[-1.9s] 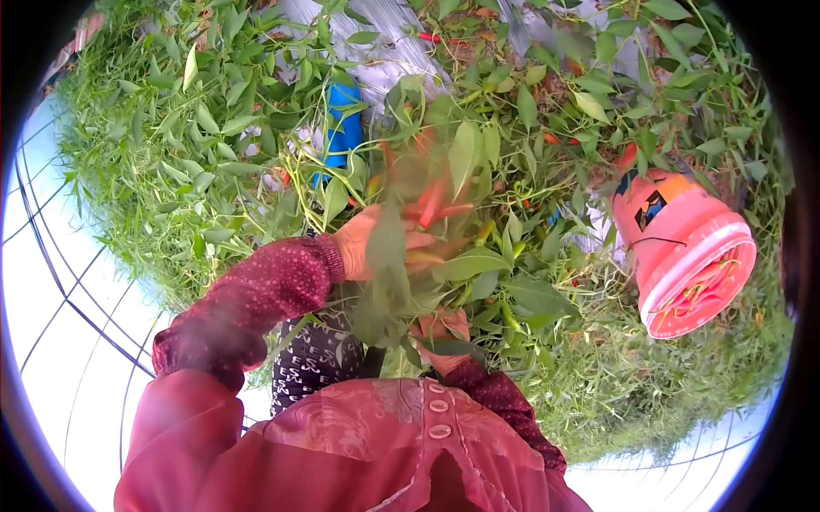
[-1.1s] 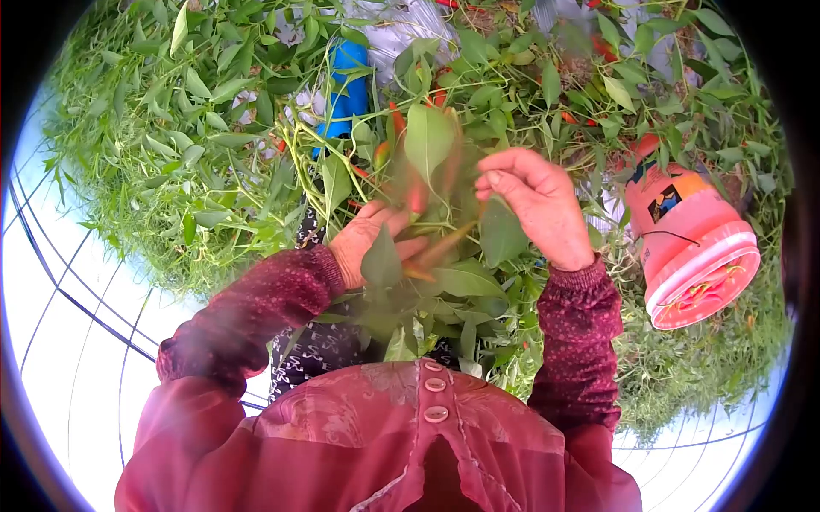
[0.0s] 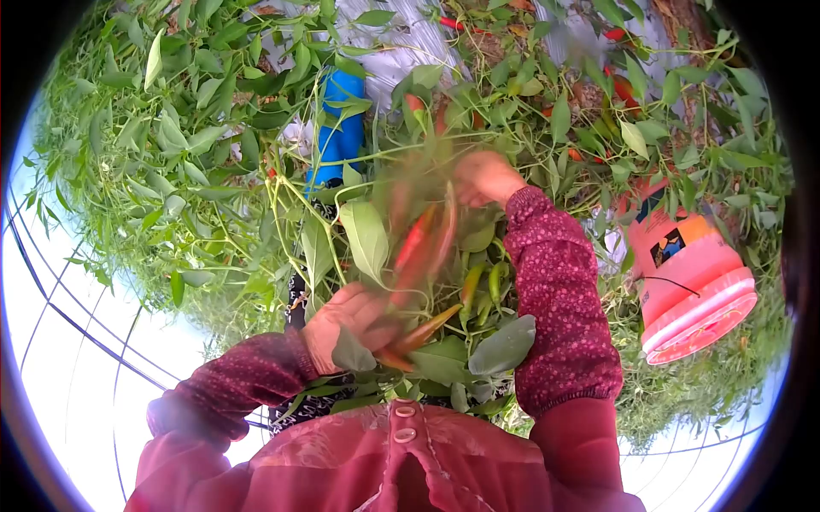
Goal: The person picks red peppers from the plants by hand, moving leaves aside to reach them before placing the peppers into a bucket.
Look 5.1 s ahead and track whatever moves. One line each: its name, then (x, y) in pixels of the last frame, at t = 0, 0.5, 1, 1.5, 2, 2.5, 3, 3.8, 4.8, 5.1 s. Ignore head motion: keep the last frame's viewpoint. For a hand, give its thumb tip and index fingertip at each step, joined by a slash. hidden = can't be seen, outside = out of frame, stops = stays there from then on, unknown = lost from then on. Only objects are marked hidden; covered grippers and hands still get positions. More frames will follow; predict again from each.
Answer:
leafy pepper plant branch: (416, 282) (406, 269) (412, 264) (423, 277) (419, 282) (390, 294) (413, 287) (481, 122) stops
bunch of red peppers: hidden hidden hidden (513, 163) (589, 215) (462, 259) (462, 314) (666, 316) (572, 248) (571, 230)
left hand: (380, 348)/(399, 328) (377, 350)/(393, 330) (390, 349)/(405, 326) (389, 344)/(404, 328) (386, 343)/(404, 326) (363, 365)/(369, 340) (423, 353)/(429, 320) (569, 197)/(594, 160) outside outside
right hand: (464, 167)/(460, 175) (430, 149)/(438, 148) (416, 159)/(426, 149) (479, 167)/(476, 162) (566, 194)/(564, 192) (481, 279)/(485, 252) (466, 335)/(477, 313) (648, 313)/(654, 298) (566, 275)/(554, 242) (568, 269)/(550, 234)

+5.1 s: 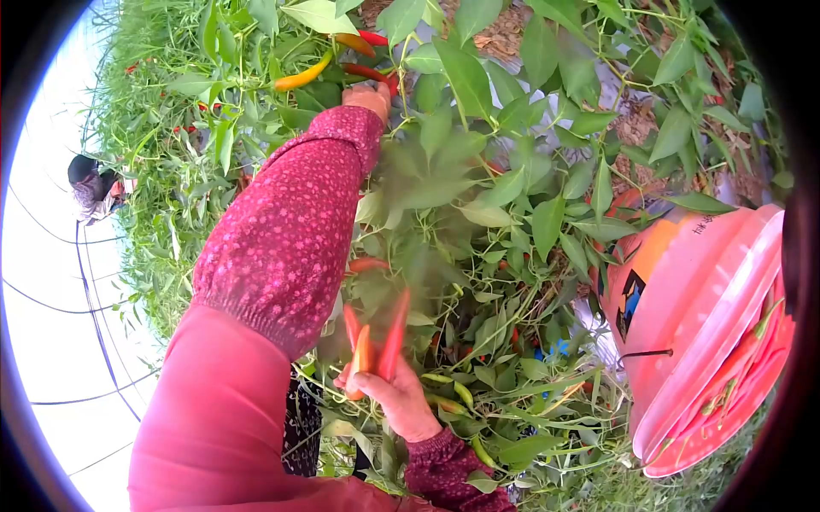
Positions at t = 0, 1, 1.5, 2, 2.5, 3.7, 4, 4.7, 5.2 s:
bunch of red peppers: (374, 343) (396, 333) (435, 320) (433, 329) (389, 348) (436, 329) (435, 329) (453, 355) (448, 348)
long red pepper: (373, 38) (373, 38) (373, 38) (373, 38) (386, 52) (398, 316) (380, 328) (419, 354) (398, 340)
left hand: (377, 106)/(377, 87) (309, 252)/(305, 228) (356, 349)/(374, 316) (375, 85)/(375, 76) (358, 50)/(352, 43) (363, 353)/(365, 313) (384, 384)/(389, 345) (393, 160)/(394, 146) (400, 117)/(414, 119)
right hand: (361, 378)/(356, 351) (375, 366)/(371, 331) (447, 343)/(448, 289) (444, 355)/(434, 306) (390, 388)/(371, 345) (418, 356)/(414, 312) (406, 373)/(400, 310) (444, 398)/(413, 333) (440, 380)/(424, 307)

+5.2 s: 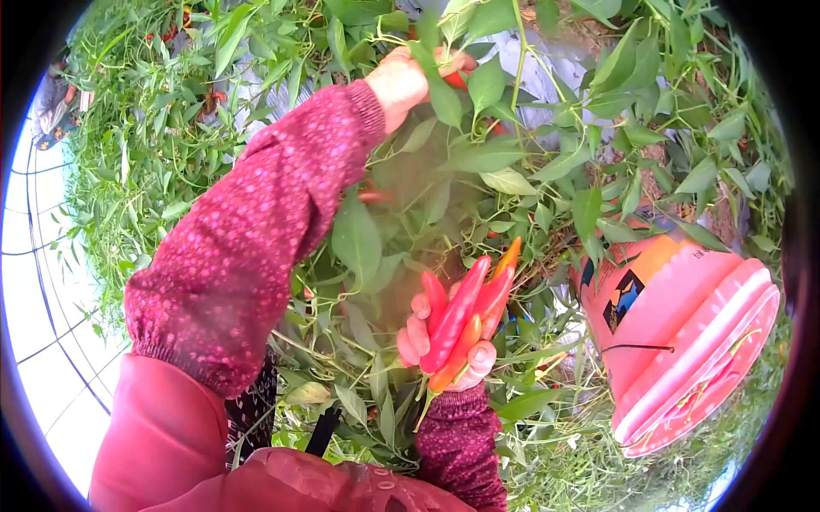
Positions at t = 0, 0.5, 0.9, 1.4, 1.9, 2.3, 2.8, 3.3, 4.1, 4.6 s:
bunch of red peppers: (464, 317) (454, 317) (452, 366) (718, 423) (709, 370) (709, 370) (709, 370) (709, 370) hidden hidden
long red pepper: (455, 314) (452, 330) (527, 472) hidden hidden hidden hidden hidden hidden hidden
slim red pepper: (454, 78) (345, 172) (272, 335) hidden hidden hidden hidden hidden hidden hidden
left hand: (465, 57)/(470, 64) (401, 83)/(414, 101) (372, 235)/(400, 197) unknown
right hand: (482, 358)/(460, 273) (469, 364)/(473, 269) (495, 444)/(462, 331) (703, 476)/(733, 428) (692, 451)/(719, 427) (449, 439)/(479, 395) (391, 484)/(398, 446) outside/(436, 475) (65, 378)/(80, 324) unknown

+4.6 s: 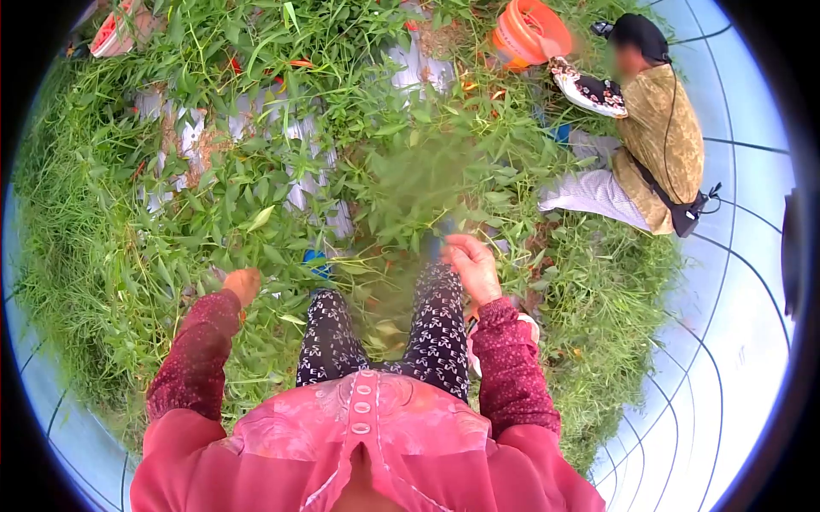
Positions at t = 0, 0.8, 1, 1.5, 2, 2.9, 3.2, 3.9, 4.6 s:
red pepper with pale tip: hidden hidden hidden hidden hidden hidden hidden (287, 164) (367, 207)
left hand: (255, 281)/(255, 279) (428, 156)/(427, 138) (462, 128)/(456, 103) (459, 186)/(462, 180) (384, 171)/(382, 160) (327, 217)/(326, 211) (274, 143)/(270, 146) (290, 179)/(287, 177) (354, 231)/(349, 221)
right hand: (449, 251)/(446, 241) (496, 231)/(492, 227) (482, 247)/(478, 242) (482, 229)/(478, 223) (457, 262)/(455, 253) (359, 250)/(355, 245) (350, 239)/(346, 233) (346, 234)/(342, 232) (358, 206)/(351, 207)

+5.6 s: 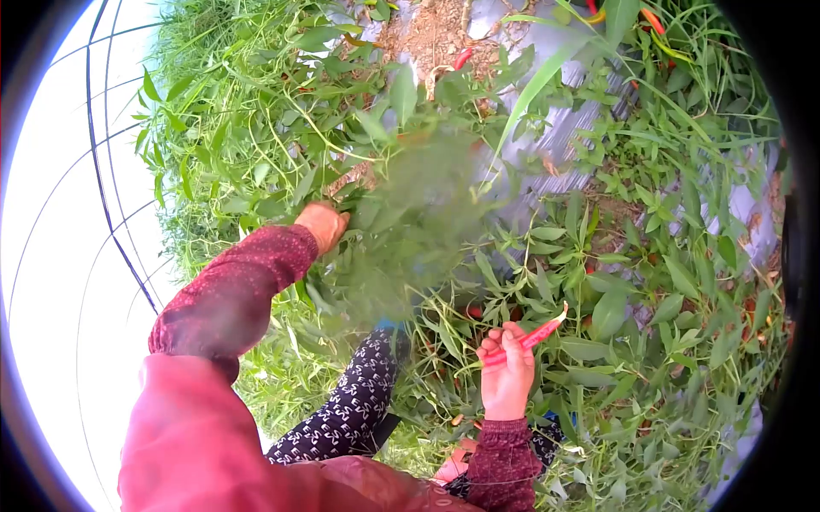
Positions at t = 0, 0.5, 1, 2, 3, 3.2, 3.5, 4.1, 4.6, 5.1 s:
red pepper with pale tip: (528, 340) (528, 345) (524, 355) (332, 351) (240, 125) (273, 85) (280, 116) (292, 123) stops
left hand: (334, 229)/(338, 219) (301, 242)/(305, 233) (351, 215)/(363, 184) (247, 260)/(253, 246) (177, 165)/(184, 156) (198, 115)/(204, 110) (242, 91)/(248, 87) (273, 98)/(283, 96) (290, 94)/(290, 95) (294, 111)/(292, 114)
right hand: (509, 335)/(509, 327) (510, 339)/(510, 329) (505, 352)/(505, 341) (318, 367)/(326, 357) (226, 152)/(234, 149) (257, 111)/(263, 109) (271, 127)/(275, 126) (281, 132)/(287, 134) stops

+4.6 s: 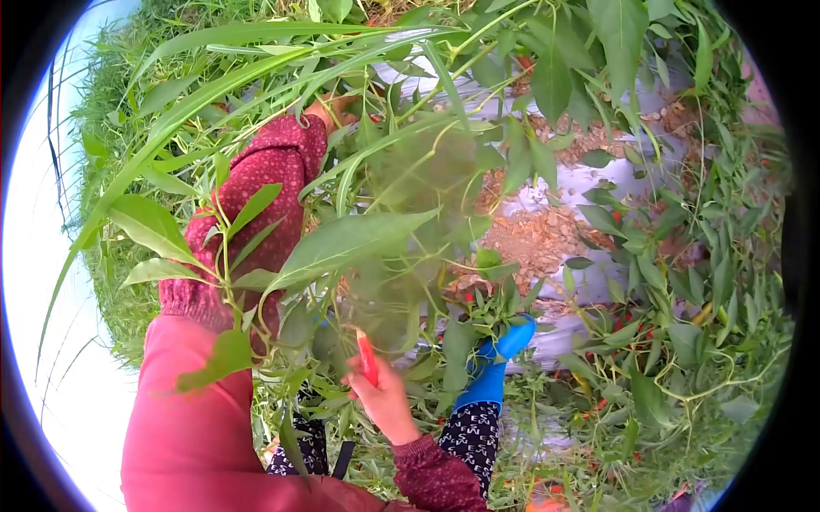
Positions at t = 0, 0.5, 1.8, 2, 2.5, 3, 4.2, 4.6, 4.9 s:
red pepper with pale tip: (368, 360) (366, 358) (410, 363) (420, 364) (446, 397) (522, 415) (608, 473) (577, 499) (603, 489)
small red pepper: hidden hidden (314, 327) (348, 366) (436, 387) (510, 411) (606, 468) (575, 497) (600, 488)
left hand: (348, 117)/(345, 109) (330, 122)/(325, 114) (289, 392)/(297, 375) (331, 432)/(334, 424) (381, 440)/(382, 440) (406, 464)/(411, 435) (686, 321)/(684, 306) (675, 325)/(673, 306) (676, 340)/(675, 316)
right hand: (354, 374)/(351, 361) (350, 373)/(349, 359) (388, 365)/(387, 353) (390, 382)/(387, 350) (433, 402)/(419, 380) (516, 410)/(516, 393) (614, 468)/(615, 457) (585, 493)/(586, 487) (612, 483)/(611, 473)

